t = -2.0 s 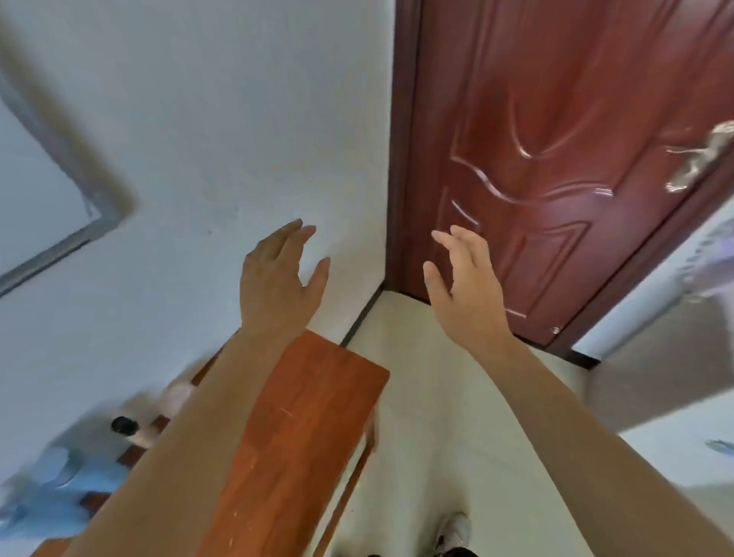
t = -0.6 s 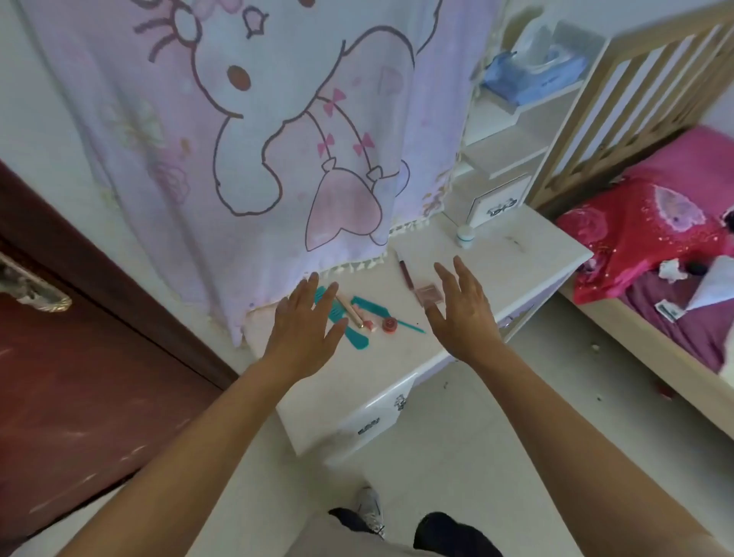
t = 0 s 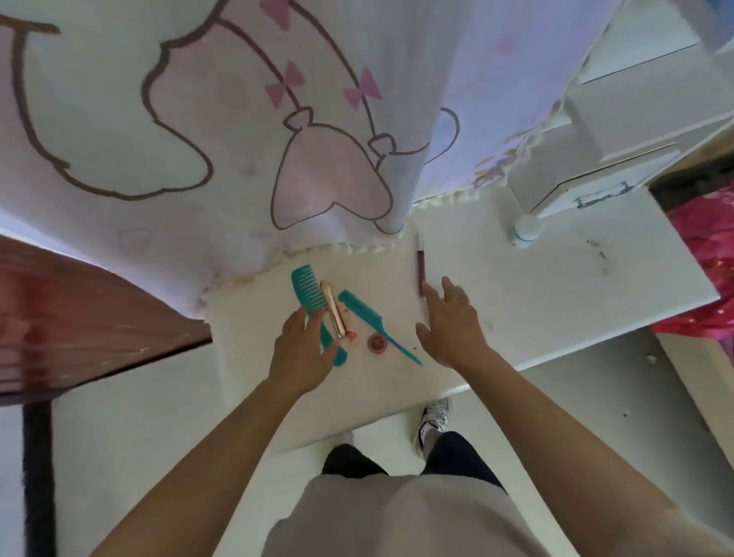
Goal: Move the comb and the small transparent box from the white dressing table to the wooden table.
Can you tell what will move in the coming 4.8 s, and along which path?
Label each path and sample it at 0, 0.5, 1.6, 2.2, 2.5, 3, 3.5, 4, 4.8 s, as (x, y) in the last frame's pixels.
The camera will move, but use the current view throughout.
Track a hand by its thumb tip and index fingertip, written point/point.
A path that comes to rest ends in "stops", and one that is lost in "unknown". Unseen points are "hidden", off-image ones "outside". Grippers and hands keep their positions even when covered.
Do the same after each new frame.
teal wide-tooth comb: (314, 308) (318, 304) outside hidden hidden outside outside outside outside
small transparent square box: hidden hidden (126, 457) outside outside outside outside outside hidden
left hand: (337, 340)/(320, 306) (328, 326)/(313, 327) outside outside outside outside outside outside unknown
right hand: (418, 321)/(430, 279) (422, 324)/(420, 293) (151, 474)/(96, 462) outside outside outside outside outside outside

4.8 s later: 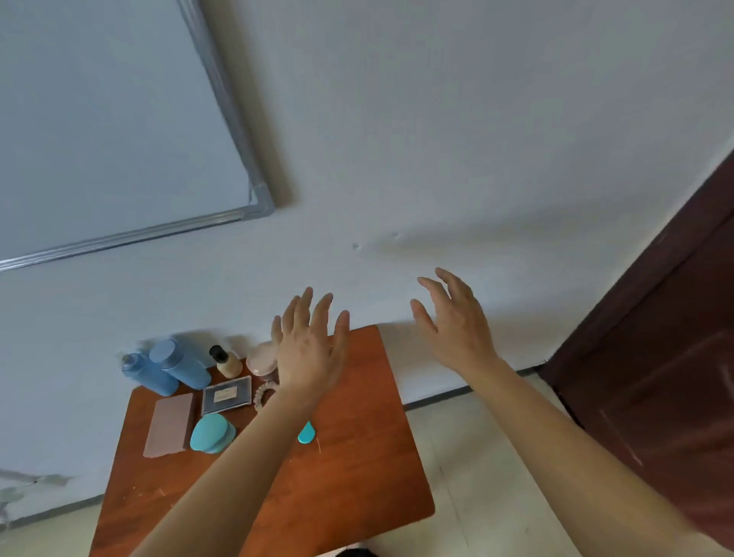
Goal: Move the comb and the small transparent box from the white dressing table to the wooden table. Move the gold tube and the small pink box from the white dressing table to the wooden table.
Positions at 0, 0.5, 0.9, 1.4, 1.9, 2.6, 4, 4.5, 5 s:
left hand: (343, 313)/(328, 295) outside unknown
right hand: (417, 301)/(423, 278) outside unknown

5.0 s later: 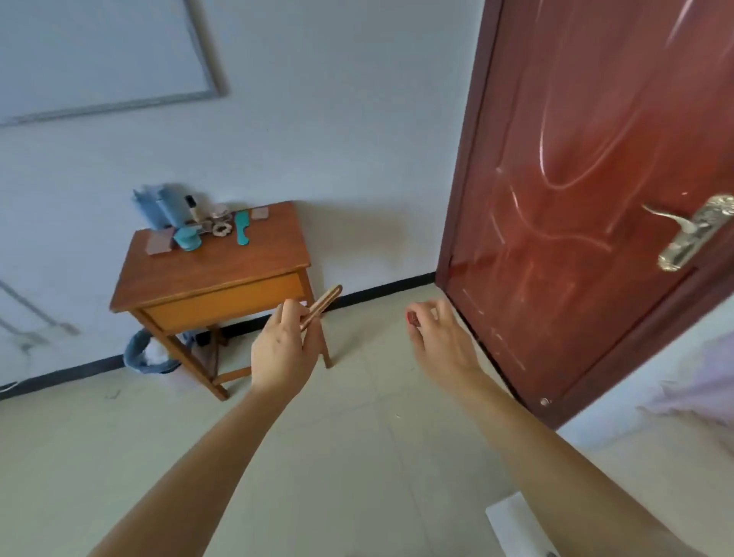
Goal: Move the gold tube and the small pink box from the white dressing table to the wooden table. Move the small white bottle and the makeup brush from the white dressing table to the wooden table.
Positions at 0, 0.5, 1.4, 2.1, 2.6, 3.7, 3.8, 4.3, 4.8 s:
gold tube: (321, 308) (163, 277) (132, 214) (165, 250) (170, 255) stops
small round pink box: (412, 318) (249, 274) (191, 211) (202, 245) stops
left hand: (314, 318)/(304, 321) (158, 287)/(147, 295) (129, 215)/(122, 217) (163, 250)/(156, 253) (161, 240)/(156, 244) (225, 127)/(238, 105) (248, 134)/(264, 111) (422, 290)/(468, 262) (711, 456)/outside
right hand: (412, 326)/(412, 316) (246, 279)/(244, 267) (189, 215)/(187, 207) (199, 246)/(201, 240) (201, 242)/(209, 227) (246, 153)/(266, 131) (267, 169)/(289, 147) (453, 410)/(519, 420) outside

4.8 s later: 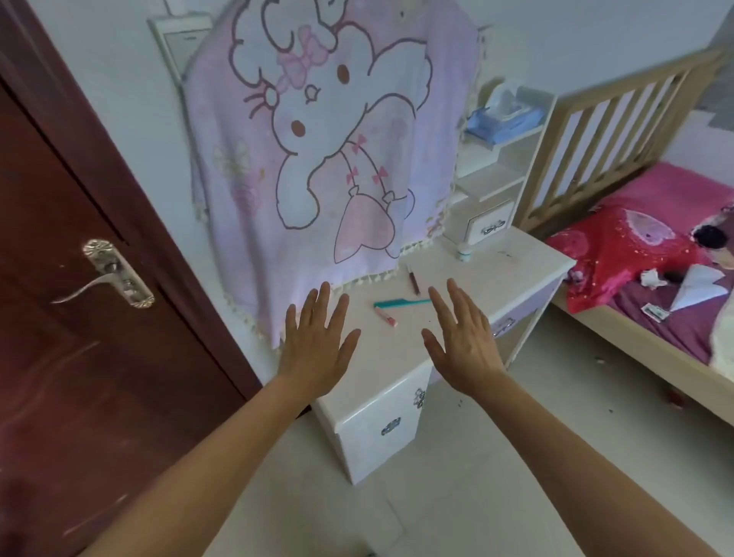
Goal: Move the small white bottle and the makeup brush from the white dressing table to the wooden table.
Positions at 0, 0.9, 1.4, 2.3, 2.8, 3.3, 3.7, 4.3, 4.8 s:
small white bottle: (464, 251) (464, 251) (463, 254) (459, 258) (413, 250) (360, 313) outside hidden hidden
dark red makeup stick with white cap: (413, 280) (413, 280) (413, 280) (420, 262) (377, 268) (327, 392) hidden hidden hidden
left hand: (352, 331)/(338, 304) (424, 252)/(408, 239) (424, 272)/(407, 261) (418, 277)/(414, 258) (378, 281)/(374, 277) (328, 423)/(311, 419) unknown
right hand: (427, 330)/(436, 290) (470, 248)/(470, 228) (464, 257)/(461, 238) (461, 259)/(457, 251) (415, 257)/(407, 247) (361, 329)/(350, 312) outside unknown

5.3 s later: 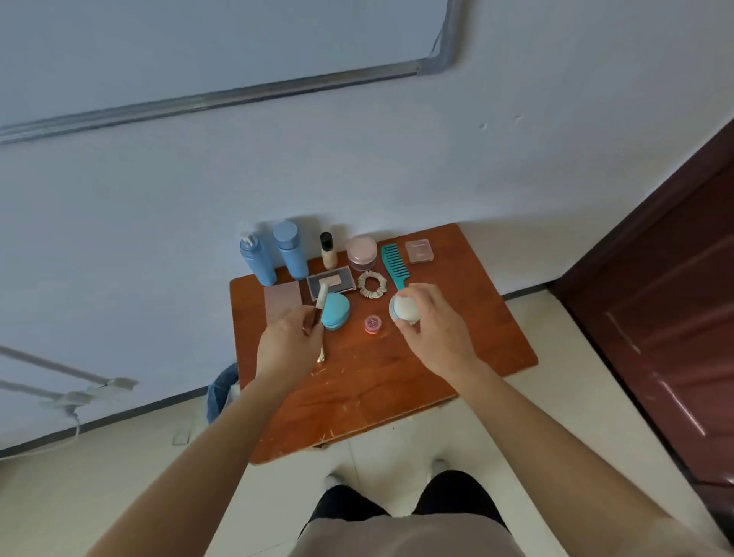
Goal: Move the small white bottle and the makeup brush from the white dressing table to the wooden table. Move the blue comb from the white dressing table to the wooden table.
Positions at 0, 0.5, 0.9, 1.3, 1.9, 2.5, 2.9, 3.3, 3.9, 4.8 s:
small white bottle: (405, 308) (404, 325) stops
dark red makeup stick with white cap: (318, 307) (356, 341) (353, 332) stops
left hand: (320, 320)/(315, 307) (359, 347)/(353, 342) (360, 336)/(349, 333) (326, 256)/(309, 243) (602, 297)/(592, 247) unknown
right hand: (395, 321)/(400, 292) (406, 337)/(405, 316) (405, 338)/(403, 318) (408, 246)/(410, 229) (713, 410)/outside unknown

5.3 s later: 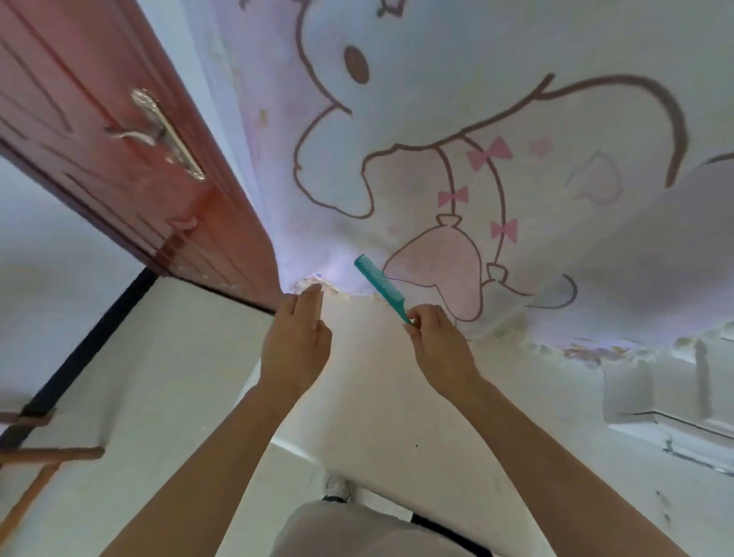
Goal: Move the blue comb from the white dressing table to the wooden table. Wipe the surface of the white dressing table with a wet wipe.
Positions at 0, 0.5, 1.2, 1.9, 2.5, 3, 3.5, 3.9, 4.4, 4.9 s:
teal rat-tail comb: (388, 294) outside outside outside outside outside outside outside hidden hidden
left hand: (314, 329)/(320, 291) outside outside outside outside outside outside outside outside unknown
right hand: (409, 323)/(412, 316) (21, 477)/(9, 448) outside outside outside outside outside outside unknown

